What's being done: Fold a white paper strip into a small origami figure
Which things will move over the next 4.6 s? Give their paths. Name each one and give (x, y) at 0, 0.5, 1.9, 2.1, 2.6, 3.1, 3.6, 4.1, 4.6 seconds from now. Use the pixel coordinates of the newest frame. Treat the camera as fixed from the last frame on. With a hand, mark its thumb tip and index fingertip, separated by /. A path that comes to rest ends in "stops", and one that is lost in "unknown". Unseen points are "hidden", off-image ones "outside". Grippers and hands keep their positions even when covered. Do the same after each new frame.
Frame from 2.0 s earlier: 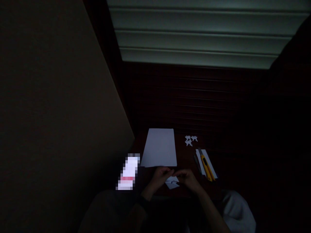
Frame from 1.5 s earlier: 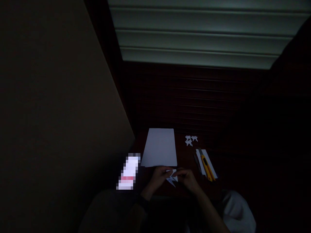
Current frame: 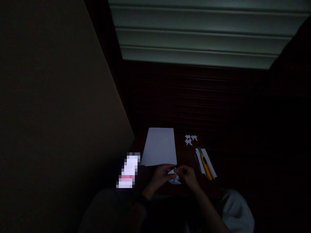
left hand: (175, 176)/(175, 166) (177, 177)/(176, 168) (174, 171)/(175, 167) (174, 171)/(175, 167) (173, 171)/(174, 166) (174, 173)/(174, 166) (172, 170)/(173, 167) (173, 170)/(173, 174) (173, 171)/(175, 171)
right hand: (177, 170)/(177, 172) (177, 172)/(177, 174) (177, 174)/(178, 175) (176, 176)/(176, 177) (177, 171)/(177, 171) (177, 169)/(177, 170) (175, 169)/(176, 169) (174, 174)/(176, 174) (174, 176)/(175, 172)

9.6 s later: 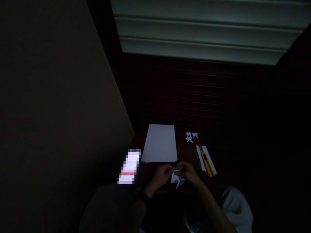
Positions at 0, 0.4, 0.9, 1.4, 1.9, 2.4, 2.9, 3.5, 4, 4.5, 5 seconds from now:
right hand: (176, 173)/(178, 169) (176, 173)/(178, 169) (175, 177)/(176, 169) (174, 177)/(175, 169) (175, 177)/(173, 167) (175, 176)/(174, 165) (175, 174)/(174, 167) (174, 176)/(173, 168) (176, 171)/(175, 163) (177, 170)/(175, 164) (176, 167)/(175, 168)

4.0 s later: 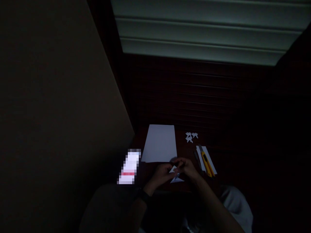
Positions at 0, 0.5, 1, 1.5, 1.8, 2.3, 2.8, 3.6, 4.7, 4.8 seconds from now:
white folded origami paper: (175, 175) (176, 175) (176, 174) (176, 175) (176, 175) (176, 175) (175, 175) (176, 177) (174, 170) (173, 168)
left hand: (177, 173)/(173, 174) (177, 172)/(173, 175) (175, 172)/(173, 175) (176, 172)/(171, 176) (177, 173)/(171, 177) (176, 171)/(173, 175) (176, 172)/(173, 176) (177, 174)/(173, 177) (175, 167)/(173, 170) (174, 165)/(172, 167)
right hand: (176, 171)/(175, 163) (177, 170)/(176, 164) (176, 167)/(175, 168) (175, 168)/(175, 169) (175, 168)/(175, 169) (177, 165)/(176, 169) (176, 166)/(176, 169) (174, 167)/(177, 169) (185, 161)/(179, 159) (184, 165)/(179, 160)

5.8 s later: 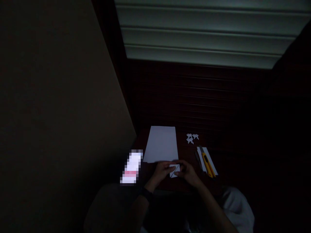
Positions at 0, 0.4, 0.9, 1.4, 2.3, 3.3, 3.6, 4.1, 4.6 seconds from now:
right hand: (176, 173)/(176, 162) (178, 173)/(177, 161) (176, 175)/(175, 161) (175, 176)/(173, 170) (176, 172)/(174, 170) (176, 169)/(176, 170) (176, 169)/(175, 170) (176, 171)/(176, 167) (176, 170)/(178, 166)

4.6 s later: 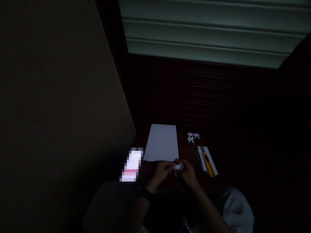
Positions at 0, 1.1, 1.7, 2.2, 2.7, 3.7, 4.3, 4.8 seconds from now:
white folded origami paper: (179, 167) (179, 156) (180, 159) (180, 159) (180, 160) (177, 161) (177, 160) (178, 163)
left hand: (175, 165)/(176, 166) (173, 160)/(174, 158) (175, 164)/(175, 161) (175, 164)/(177, 164) (175, 164)/(176, 163) (174, 163)/(176, 164) (176, 164)/(175, 165) (177, 166)/(177, 166)

